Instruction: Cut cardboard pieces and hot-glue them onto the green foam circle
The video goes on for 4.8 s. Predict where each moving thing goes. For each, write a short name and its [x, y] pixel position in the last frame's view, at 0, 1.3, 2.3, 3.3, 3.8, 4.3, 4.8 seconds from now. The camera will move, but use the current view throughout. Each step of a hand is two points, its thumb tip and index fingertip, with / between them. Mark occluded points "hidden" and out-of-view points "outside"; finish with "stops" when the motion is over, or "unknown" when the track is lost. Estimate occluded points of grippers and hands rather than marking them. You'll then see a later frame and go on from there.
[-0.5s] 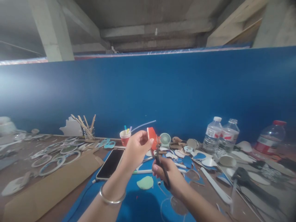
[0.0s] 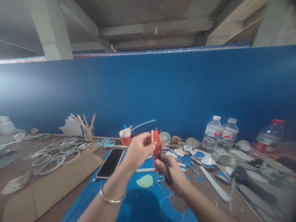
black-handled scissors: [162, 158] [163, 155] [175, 146] [166, 154] [163, 156] stops
red paper cup piece: [156, 141] [157, 144] [156, 145] [151, 138] [156, 142] stops
left hand: [156, 143]/[159, 140] [158, 144]/[158, 150] [158, 143]/[159, 150] [147, 136]/[145, 134] [151, 138]/[149, 138] stops
right hand: [154, 159]/[155, 168] [156, 157]/[159, 169] [164, 149]/[162, 155] [159, 159]/[159, 163] [156, 163]/[160, 170] [156, 163]/[161, 171] [156, 162]/[165, 172]

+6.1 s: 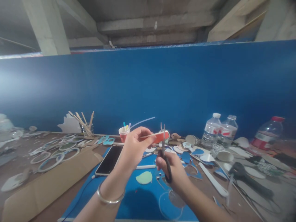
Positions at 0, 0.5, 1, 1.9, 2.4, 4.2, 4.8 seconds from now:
black-handled scissors: [164, 154] [164, 154] [163, 152] [163, 151] [160, 152] [171, 144] [170, 144]
red paper cup piece: [160, 136] [159, 137] [158, 136] [157, 136] [144, 125] hidden hidden
left hand: [155, 136]/[152, 136] [154, 135]/[152, 136] [154, 135]/[151, 136] [152, 134]/[151, 135] [140, 126]/[138, 126] [147, 164]/[148, 164] [147, 162]/[147, 164]
right hand: [155, 157]/[160, 167] [154, 157]/[160, 167] [155, 156]/[163, 168] [155, 155]/[165, 167] [153, 155]/[156, 169] [161, 146]/[162, 156] [161, 146]/[162, 156]

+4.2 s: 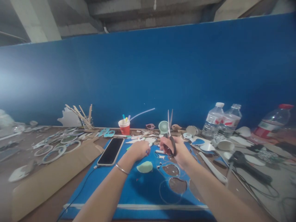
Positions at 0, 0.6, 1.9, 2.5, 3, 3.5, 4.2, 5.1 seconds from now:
black-handled scissors: [170, 134] [169, 135] [168, 136] [167, 136] [168, 138] [171, 137] [160, 157] [175, 134]
left hand: [147, 154]/[148, 155] [147, 153]/[147, 155] [148, 154]/[146, 152] [149, 154]/[149, 150] [148, 153]/[149, 152] [157, 145]/[159, 146] [137, 128]/[139, 129] [134, 128]/[136, 128]
right hand: [160, 137]/[162, 147] [160, 138]/[161, 147] [158, 139]/[160, 148] [157, 140]/[159, 149] [157, 143]/[160, 145] [160, 144]/[160, 144] [157, 160]/[159, 159] [165, 136]/[167, 133]

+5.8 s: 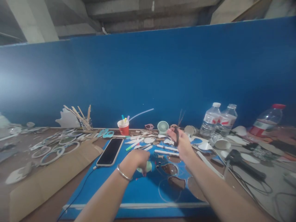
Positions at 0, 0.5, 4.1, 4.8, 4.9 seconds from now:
black-handled scissors: [178, 129] [176, 130] [165, 135] [163, 142] [172, 142]
green foam circle: [146, 167] [146, 149] [144, 167] stops
large brown cardboard sheet: [58, 173] [58, 173] [65, 162] [119, 148] [124, 130]
left hand: [145, 179]/[148, 163] [145, 158]/[149, 145] [73, 133]/[69, 134] [122, 119]/[116, 111] [139, 136]/[139, 142]
right hand: [168, 132]/[168, 132] [169, 131]/[170, 143] [158, 143]/[160, 143] [149, 150]/[153, 158] [157, 142]/[157, 150]

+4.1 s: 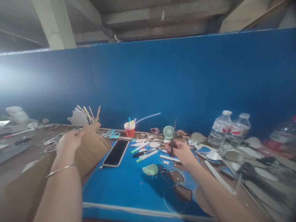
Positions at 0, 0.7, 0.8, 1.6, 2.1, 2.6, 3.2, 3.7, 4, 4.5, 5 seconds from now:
black-handled scissors: [173, 140] [172, 147] [180, 147] [185, 140] [186, 140] [161, 154] stops
large brown cardboard sheet: [80, 157] [132, 149] [134, 131] [135, 120] [133, 125] [116, 123] [123, 124] stops
left hand: [85, 131]/[81, 131] [132, 120]/[127, 113] [149, 139]/[148, 144] [153, 134]/[158, 132] [159, 141]/[161, 147] [149, 132]/[149, 142] [153, 136]/[152, 147] [154, 137]/[153, 149] stops
right hand: [165, 147]/[167, 147] [157, 153]/[160, 162] [165, 146]/[164, 154] [170, 140]/[174, 138] [170, 140]/[171, 139] [153, 156]/[155, 163] [152, 157]/[154, 163] [153, 157]/[152, 159] [153, 157]/[153, 160] [152, 157]/[158, 165] [152, 158]/[154, 163]

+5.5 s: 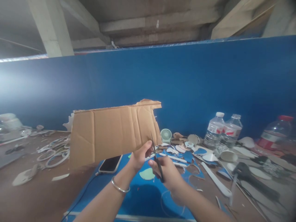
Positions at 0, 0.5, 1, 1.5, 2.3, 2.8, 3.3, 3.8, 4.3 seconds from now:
black-handled scissors: [156, 157] [158, 156] [158, 155] [161, 160] [161, 155] [159, 165] [158, 168] [155, 162] [156, 154]
large brown cardboard sheet: [116, 132] [117, 133] [120, 134] [110, 113] [118, 118] [129, 120] [132, 124] [141, 120] [115, 113]
left hand: [150, 141]/[151, 153] [152, 142]/[153, 154] [153, 143]/[154, 155] [134, 137]/[130, 145] [142, 143]/[139, 153] [137, 151]/[139, 147] [136, 154]/[132, 152] [141, 139]/[134, 148] [141, 132]/[139, 145]
right hand: [148, 161]/[157, 173] [149, 160]/[159, 172] [150, 158]/[158, 171] [155, 165]/[160, 174] [157, 159]/[157, 171] [154, 176]/[166, 183] [156, 182]/[167, 186] [150, 168]/[160, 179] [150, 161]/[152, 172]

